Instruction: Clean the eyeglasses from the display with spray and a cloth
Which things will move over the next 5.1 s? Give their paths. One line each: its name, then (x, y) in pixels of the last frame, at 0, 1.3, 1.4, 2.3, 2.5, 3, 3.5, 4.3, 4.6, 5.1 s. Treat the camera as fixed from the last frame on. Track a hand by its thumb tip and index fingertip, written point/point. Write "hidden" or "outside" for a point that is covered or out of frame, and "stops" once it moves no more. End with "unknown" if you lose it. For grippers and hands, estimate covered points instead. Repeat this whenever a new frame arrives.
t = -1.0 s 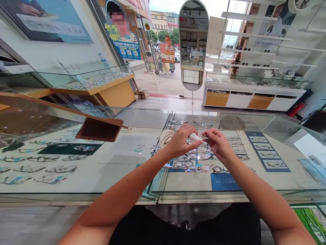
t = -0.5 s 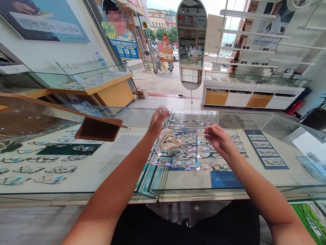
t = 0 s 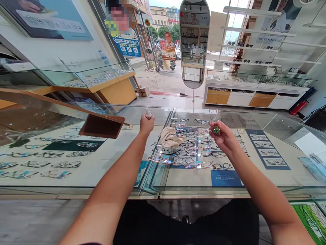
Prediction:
thin metal-framed eyeglasses: (215, 129) (216, 129) (216, 128) (209, 93) (214, 90) (217, 89) (215, 88) (211, 86) (208, 88) (211, 87)
beige cleaning cloth: (170, 140) (169, 137) (170, 133) (201, 119) (199, 124) (206, 118) (203, 123) (204, 104) (203, 102) (207, 104)
left hand: (154, 117)/(150, 115) (170, 123)/(165, 125) (168, 118)/(163, 121) (201, 97)/(195, 101) (205, 102)/(200, 105) (212, 100)/(199, 97) (213, 100)/(204, 107) (208, 101)/(207, 97) (211, 106)/(205, 96) (201, 91)/(208, 97)
right hand: (216, 121)/(215, 124) (217, 121)/(216, 124) (217, 121)/(216, 123) (212, 86)/(213, 91) (213, 84)/(214, 92) (212, 86)/(211, 93) (209, 88)/(210, 94) (208, 86)/(207, 91) (205, 88)/(204, 95) (212, 84)/(209, 92)

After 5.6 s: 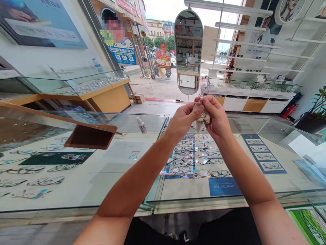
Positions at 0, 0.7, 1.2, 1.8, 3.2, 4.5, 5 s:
thin metal-framed eyeglasses: (203, 95) (204, 95) (204, 95) (205, 95) (213, 93) (210, 96) (209, 94)
beige cleaning cloth: (201, 114) (203, 116) (200, 113) (202, 114) (203, 110) (194, 117) (200, 118)
left hand: (207, 104)/(206, 110) (206, 105)/(203, 115) (207, 108)/(206, 112) (201, 102)/(208, 112) (202, 99)/(205, 107) (193, 104)/(192, 103) (205, 111)/(201, 108)
right hand: (202, 96)/(202, 103) (205, 96)/(205, 102) (203, 97)/(204, 104) (205, 97)/(205, 102) (211, 92)/(213, 98) (211, 91)/(212, 100) (208, 93)/(208, 101)

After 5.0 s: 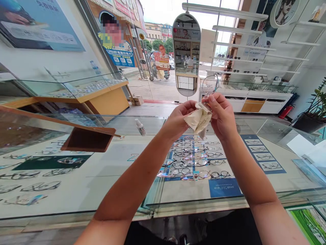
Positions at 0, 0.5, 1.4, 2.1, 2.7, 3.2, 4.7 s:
thin metal-framed eyeglasses: (208, 95) (206, 94) (203, 96) (187, 100) (189, 107) (194, 113) (192, 115)
beige cleaning cloth: (199, 119) (204, 119) (195, 108) (190, 116) (191, 115) (193, 113) (191, 118)
left hand: (204, 112)/(200, 109) (209, 111)/(208, 108) (188, 93)/(196, 102) (198, 100)/(190, 107) (199, 108)/(190, 106) (199, 108)/(192, 105) (195, 101)/(188, 108)
right hand: (207, 95)/(207, 102) (204, 96)/(204, 103) (206, 99)/(206, 104) (190, 115)/(194, 117) (193, 118)/(192, 117) (196, 113)/(197, 116) (193, 117)/(191, 122)

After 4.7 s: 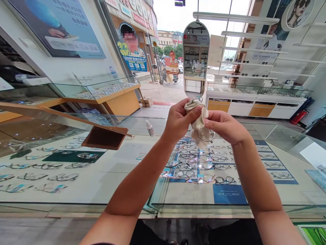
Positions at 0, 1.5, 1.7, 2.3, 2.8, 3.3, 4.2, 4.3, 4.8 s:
thin metal-framed eyeglasses: (200, 119) (213, 104) (212, 108) (209, 115) (207, 109) (202, 94) (204, 89) stops
beige cleaning cloth: (199, 122) (183, 106) (184, 106) (191, 119) (190, 120) (177, 111) (175, 111) stops
left hand: (204, 106)/(196, 112) (177, 91)/(173, 96) (179, 96)/(169, 97) (210, 122)/(202, 101) (207, 116)/(199, 97) (195, 100)/(179, 87) (191, 98)/(177, 83) (189, 99)/(177, 83) (194, 98)/(177, 86)
right hand: (201, 122)/(198, 126) (215, 102)/(217, 109) (213, 104)/(214, 111) (212, 110)/(214, 118) (215, 103)/(215, 108) (212, 104)/(218, 93) (220, 101)/(226, 88) stops

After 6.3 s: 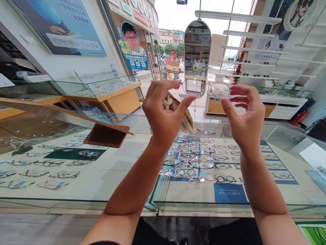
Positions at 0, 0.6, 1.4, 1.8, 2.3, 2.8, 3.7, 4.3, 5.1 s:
left hand: (195, 97)/(183, 83) (196, 96)/(183, 83) (193, 95)/(182, 82) (194, 97)/(182, 86) (193, 95)/(182, 83) (194, 96)/(184, 84) (192, 95)/(173, 80) (194, 95)/(173, 78) (195, 98)/(176, 82)
right hand: (223, 98)/(227, 88) (220, 100)/(224, 89) (221, 99)/(228, 89) (220, 99)/(225, 88) (221, 98)/(227, 88) (222, 98)/(226, 84) (216, 100)/(226, 84) (228, 94)/(222, 86) (229, 91)/(223, 94)

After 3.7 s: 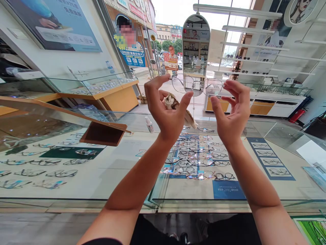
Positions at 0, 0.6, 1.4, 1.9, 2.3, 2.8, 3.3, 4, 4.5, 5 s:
thin metal-framed eyeglasses: (200, 86) (200, 86) (202, 86) (203, 87) (204, 87) (216, 101) (208, 95) (203, 92) (204, 90) (210, 90)
beige cleaning cloth: (178, 109) (179, 110) (180, 111) (183, 114) (183, 114) (190, 119) (186, 117) (182, 115) (185, 118) (186, 134)
left hand: (190, 92)/(170, 76) (192, 92)/(170, 75) (193, 95)/(174, 78) (196, 96)/(178, 81) (195, 96)/(179, 80) (209, 111)/(196, 87) (203, 99)/(187, 81) (197, 98)/(179, 84) (198, 94)/(181, 80) (196, 91)/(199, 97)
right hand: (215, 97)/(224, 80) (227, 91)/(221, 83) (228, 88)/(222, 91) (228, 84)/(224, 92) (236, 83)/(220, 87) (208, 101)/(209, 102) (235, 80)/(218, 92) (224, 87)/(218, 96) (225, 87)/(220, 93) (213, 101)/(211, 86)

